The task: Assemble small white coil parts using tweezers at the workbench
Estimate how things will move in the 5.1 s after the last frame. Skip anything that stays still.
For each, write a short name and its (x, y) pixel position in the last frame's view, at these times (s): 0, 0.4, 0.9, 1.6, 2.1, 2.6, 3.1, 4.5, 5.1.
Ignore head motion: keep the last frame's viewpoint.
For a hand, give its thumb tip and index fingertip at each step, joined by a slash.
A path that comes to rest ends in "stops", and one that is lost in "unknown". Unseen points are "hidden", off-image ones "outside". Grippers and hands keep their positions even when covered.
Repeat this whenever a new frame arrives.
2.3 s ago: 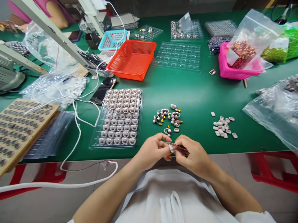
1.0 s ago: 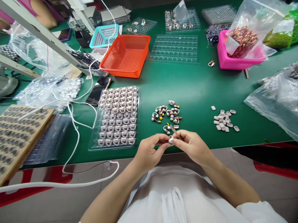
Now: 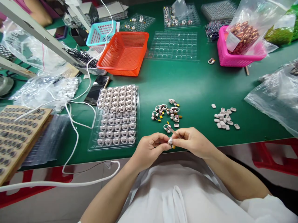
white clip earbud with yellow tab: (170, 142) (169, 142) (165, 139) (167, 140) (167, 136) (169, 142) stops
metal tweezers: (176, 133) (174, 134) (176, 142) (181, 141) (169, 145) (178, 145) (189, 145) (185, 138) (183, 141)
left hand: (170, 145)/(170, 143) (169, 146)/(169, 144) (167, 142)/(165, 140) (169, 143)/(167, 139) unknown
right hand: (172, 141)/(172, 145) (170, 142)/(172, 145) (172, 144)/(172, 150) (173, 143)/(170, 145) (172, 145)/(169, 143) (176, 152)/(173, 149) (180, 144)/(175, 141) (173, 140)/(172, 140) (175, 140)/(175, 142)

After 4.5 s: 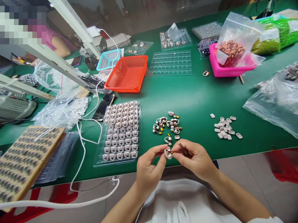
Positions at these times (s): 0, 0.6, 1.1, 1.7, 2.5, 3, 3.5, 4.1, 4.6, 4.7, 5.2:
white clip earbud with yellow tab: (169, 154) (169, 155) (171, 158) (171, 154) (167, 157) (168, 159) (172, 160) stops
metal tweezers: (185, 151) (183, 154) (184, 153) (183, 149) (185, 163) (182, 152) (180, 152) (183, 150) (182, 151) (181, 153) (177, 158)
left hand: (166, 153)/(168, 146) (167, 154)/(171, 149) (172, 156)/(173, 150) (170, 154)/(173, 154) (169, 154)/(170, 151) (166, 158)/(168, 154) (166, 159)/(173, 155) (167, 159)/(173, 155) (170, 156)/(174, 154) (170, 155)/(173, 154) (171, 159)/(170, 153)
right hand: (173, 154)/(172, 153) (175, 154)/(175, 156) (177, 153)/(178, 156) (177, 153)/(177, 155) (178, 160)/(175, 163) (173, 157)/(174, 157) (176, 159)/(180, 161) (178, 160)/(179, 160) (177, 157)/(174, 156) (176, 158)/(172, 158) (177, 161)/(174, 163)

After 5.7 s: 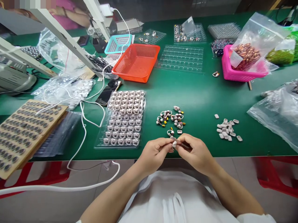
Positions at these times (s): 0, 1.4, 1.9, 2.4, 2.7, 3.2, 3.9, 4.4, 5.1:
white clip earbud with yellow tab: (174, 144) (174, 146) (174, 147) (173, 146) (173, 146) (172, 148) (167, 144) stops
metal tweezers: (183, 145) (180, 143) (181, 144) (182, 150) (181, 151) (174, 159) (207, 144) (200, 152) (199, 152)
left hand: (173, 146)/(178, 145) (171, 147)/(175, 146) (172, 149)/(176, 147) (172, 148)/(173, 145) (173, 145)/(174, 144) (174, 148)/(174, 147) (170, 142)/(169, 140) stops
right hand: (177, 146)/(177, 149) (177, 147)/(177, 150) (177, 147)/(177, 151) (179, 150)/(175, 150) (180, 151)/(175, 151) (179, 155)/(172, 154) (203, 147)/(196, 142) (192, 155)/(190, 148) (191, 154)/(189, 149)

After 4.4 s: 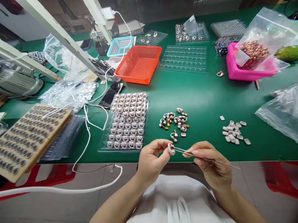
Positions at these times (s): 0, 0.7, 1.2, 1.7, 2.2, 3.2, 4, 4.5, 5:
white clip earbud with yellow tab: (171, 149) (171, 150) (173, 151) (174, 153) (176, 154) (180, 157) (177, 158) (176, 155) (178, 157)
metal tweezers: (206, 159) (206, 159) (204, 159) (221, 158) (190, 149) (193, 147) (189, 149) (193, 149) (192, 148)
left hand: (173, 148)/(172, 145) (174, 148)/(172, 145) (175, 149)/(174, 147) (176, 151)/(176, 152) (181, 151)/(179, 150) (181, 155)/(184, 153) (180, 153)/(183, 151) (178, 152)/(176, 147) (179, 155)/(176, 149)
right hand: (197, 160)/(195, 154) (196, 160)/(195, 155) (196, 161)/(193, 158) (211, 156)/(200, 156) (177, 155)/(180, 154) (181, 154)/(185, 153) (182, 156)/(182, 160) (181, 155)/(181, 157) (181, 154)/(182, 156)

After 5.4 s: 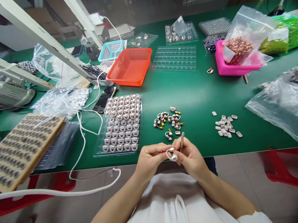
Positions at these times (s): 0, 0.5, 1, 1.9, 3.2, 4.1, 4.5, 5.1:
white clip earbud with yellow tab: (172, 155) (172, 158) (177, 153) (168, 151) (167, 151) (173, 150) (181, 146) (182, 145)
metal tweezers: (182, 143) (183, 146) (187, 141) (204, 143) (199, 149) (193, 184) (261, 136) (240, 121)
left hand: (172, 154)/(170, 148) (172, 154)/(175, 152) (175, 155)/(178, 149) (171, 149)/(170, 148) (168, 149)/(168, 146) (176, 148)/(174, 147) (184, 145)/(183, 147) (183, 143)/(182, 145)
right hand: (173, 152)/(176, 151) (175, 155)/(176, 154) (178, 149)/(177, 148) (201, 140)/(186, 142) (194, 151)/(189, 149) (188, 178)/(181, 183) (248, 136)/(236, 131) (235, 119)/(230, 119)

